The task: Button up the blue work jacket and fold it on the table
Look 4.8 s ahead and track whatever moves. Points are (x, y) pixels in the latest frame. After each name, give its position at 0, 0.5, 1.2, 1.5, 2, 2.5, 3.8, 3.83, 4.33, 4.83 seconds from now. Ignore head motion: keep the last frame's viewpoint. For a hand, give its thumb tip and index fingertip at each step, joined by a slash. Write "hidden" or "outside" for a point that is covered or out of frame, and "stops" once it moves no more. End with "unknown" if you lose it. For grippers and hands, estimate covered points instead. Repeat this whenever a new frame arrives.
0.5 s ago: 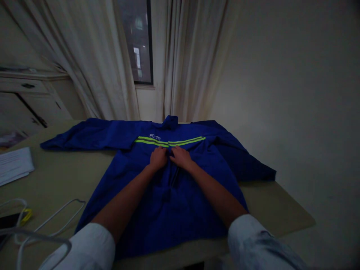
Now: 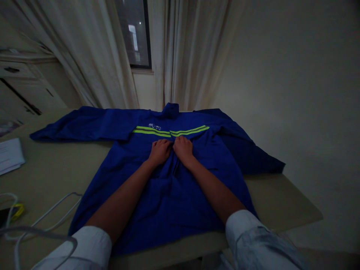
right hand: (176, 142)/(177, 141) (176, 143)/(177, 140) (174, 146)/(174, 146) (172, 146)/(173, 145) (173, 145)/(174, 145) (170, 145)/(173, 147) (174, 142)/(174, 145) (174, 143)/(174, 145) (174, 142)/(175, 144) (175, 145)/(176, 148)

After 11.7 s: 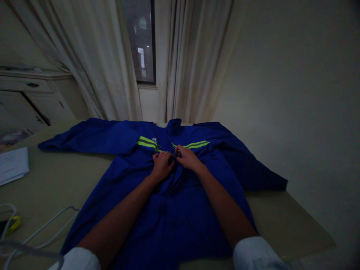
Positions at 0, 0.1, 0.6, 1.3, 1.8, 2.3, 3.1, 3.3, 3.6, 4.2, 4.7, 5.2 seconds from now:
left hand: (173, 160)/(174, 159) (173, 160)/(174, 159) (173, 156)/(173, 159) (146, 150)/(142, 142) (157, 192)/(165, 179) (166, 240)/(176, 212) (162, 130)/(160, 125) (160, 130)/(157, 129) (160, 128)/(159, 127) (157, 137)/(168, 134) (165, 149)/(168, 145) (170, 165)/(170, 160)
right hand: (178, 158)/(175, 153) (178, 158)/(175, 153) (179, 158)/(173, 155) (174, 153)/(172, 150) (175, 185)/(176, 178) unknown

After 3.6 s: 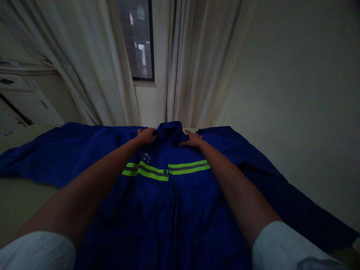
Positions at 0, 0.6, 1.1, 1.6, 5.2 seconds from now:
blue work jacket: (172, 195) (171, 200) (172, 207) (174, 222) (168, 197)
left hand: (155, 136)/(155, 134) (151, 150)/(166, 145) (160, 168)/(166, 160) (167, 198)/(168, 185) (141, 144)/(141, 138)
right hand: (179, 144)/(186, 130) (191, 154)/(180, 146) (190, 167)/(177, 158) (176, 212)/(180, 212) outside

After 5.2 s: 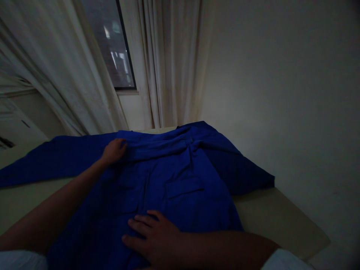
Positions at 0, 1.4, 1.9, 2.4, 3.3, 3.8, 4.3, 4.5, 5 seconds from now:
blue work jacket: (155, 184) (156, 188) (153, 187) (150, 187) (151, 192) stops
left hand: (126, 144)/(126, 140) (153, 155)/(153, 148) unknown
right hand: outside/(123, 238) (229, 144)/(236, 143) (181, 141)/(183, 135) (144, 206)/(145, 198) (156, 224)/(173, 216) (160, 209)/(166, 204) (160, 204)/(162, 202) (157, 209)/(157, 207) (153, 206)/(155, 205)

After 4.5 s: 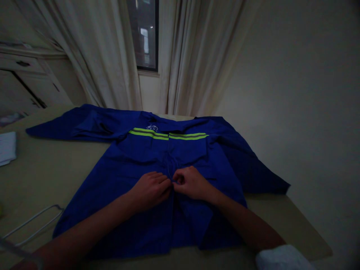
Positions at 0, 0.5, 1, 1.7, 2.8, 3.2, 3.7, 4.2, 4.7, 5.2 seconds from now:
left hand: (167, 187)/(166, 190) (165, 183)/(166, 185) (170, 178)/(167, 180) (168, 179)/(164, 177) unknown
right hand: (174, 185)/(174, 184) (172, 182)/(173, 182) (172, 183)/(172, 183) (171, 184)/(171, 185) (169, 178)/(171, 178) (171, 171)/(171, 167) (174, 166)/(175, 165) (173, 166)/(171, 164) stops

